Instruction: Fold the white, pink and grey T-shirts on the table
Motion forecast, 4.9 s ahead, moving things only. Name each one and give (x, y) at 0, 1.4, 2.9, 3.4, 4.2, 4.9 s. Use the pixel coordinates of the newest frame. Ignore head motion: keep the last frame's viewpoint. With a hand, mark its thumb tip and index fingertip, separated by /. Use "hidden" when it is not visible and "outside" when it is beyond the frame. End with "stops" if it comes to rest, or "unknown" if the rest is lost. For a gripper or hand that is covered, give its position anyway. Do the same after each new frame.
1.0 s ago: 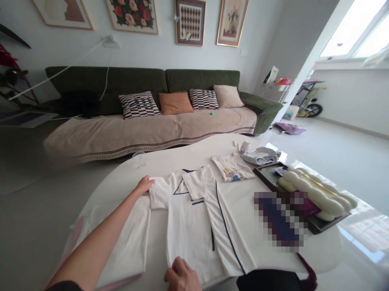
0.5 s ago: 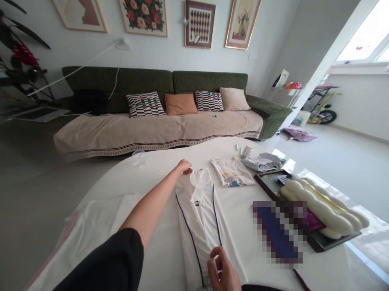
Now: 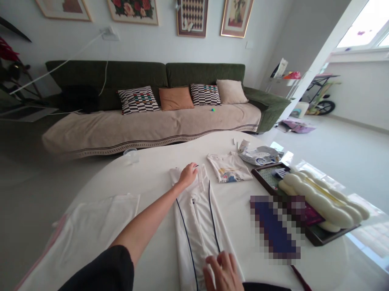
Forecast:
white T-shirt with navy trim: (201, 225) (192, 230) (184, 230) (180, 229) (181, 257) (172, 211)
left hand: (198, 171)/(198, 166) (194, 231)/(193, 208) (167, 208)/(168, 207) (173, 209)/(172, 194) (162, 226)/(164, 215) (146, 261)/(158, 230)

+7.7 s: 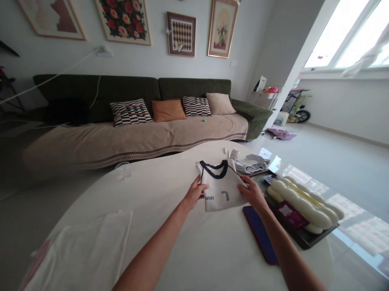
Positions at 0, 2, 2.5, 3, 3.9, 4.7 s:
white T-shirt with navy trim: (221, 187) (222, 175) stops
white T-shirt with rainbow print: (85, 255) hidden outside (153, 169) (183, 243) (191, 229)

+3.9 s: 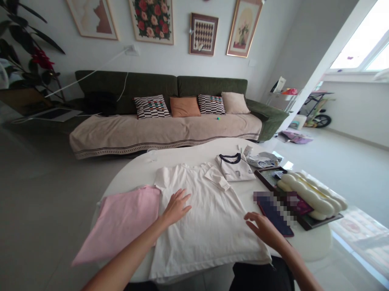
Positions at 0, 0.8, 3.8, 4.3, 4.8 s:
white T-shirt with rainbow print: (201, 217) (206, 200) (216, 209) (216, 207) (209, 208)
left hand: (190, 211)/(191, 201) (198, 204)/(195, 190) (193, 163)/(193, 162) (197, 185)/(195, 177) (205, 179)/(203, 174)
right hand: (248, 225)/(243, 224) (240, 169)/(237, 167) unknown

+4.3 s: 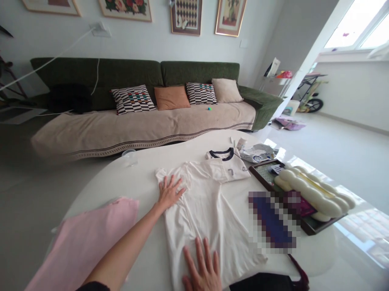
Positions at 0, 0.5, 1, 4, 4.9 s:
white T-shirt with rainbow print: (204, 222) (191, 226) (190, 229) outside (179, 231)
left hand: (183, 191)/(181, 180) (192, 183)/(190, 177) (202, 173)/(202, 175) outside (158, 199)/(160, 188)
right hand: (184, 271)/(186, 247) (228, 255)/(232, 240) (232, 255)/(231, 256) outside (197, 202)/(193, 191)

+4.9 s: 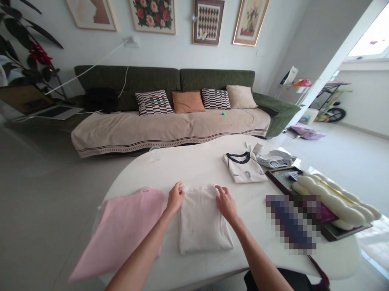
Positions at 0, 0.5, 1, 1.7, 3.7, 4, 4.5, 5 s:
white T-shirt with rainbow print: (202, 220) (201, 219) (203, 227) (207, 246) (204, 223) (208, 220) (210, 219) (230, 233)
left hand: (184, 191)/(184, 182) (197, 204)/(197, 191) (204, 246)/(204, 223) (189, 206)/(188, 202) (237, 246)/(238, 232) (198, 233)/(199, 217) (193, 209)/(192, 209) (203, 219)/(209, 219)
right hand: (219, 197)/(215, 187) (201, 203)/(201, 190) (204, 229)/(204, 211) (209, 197)/(211, 193) (215, 200)/(210, 188) (228, 229)/(223, 214) (222, 213)/(223, 213) (234, 219)/(228, 212)

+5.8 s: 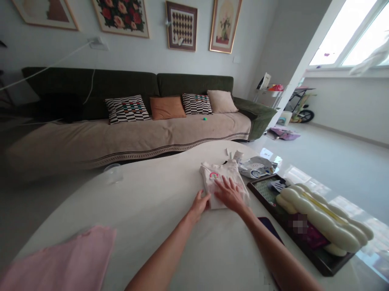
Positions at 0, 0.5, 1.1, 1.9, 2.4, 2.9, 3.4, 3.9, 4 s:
pink T-shirt: (70, 263) (70, 263) outside outside (122, 190) (165, 214) (169, 260) (171, 252) (174, 252)
right hand: (220, 190)/(219, 179) (194, 218)/(193, 207) outside unknown

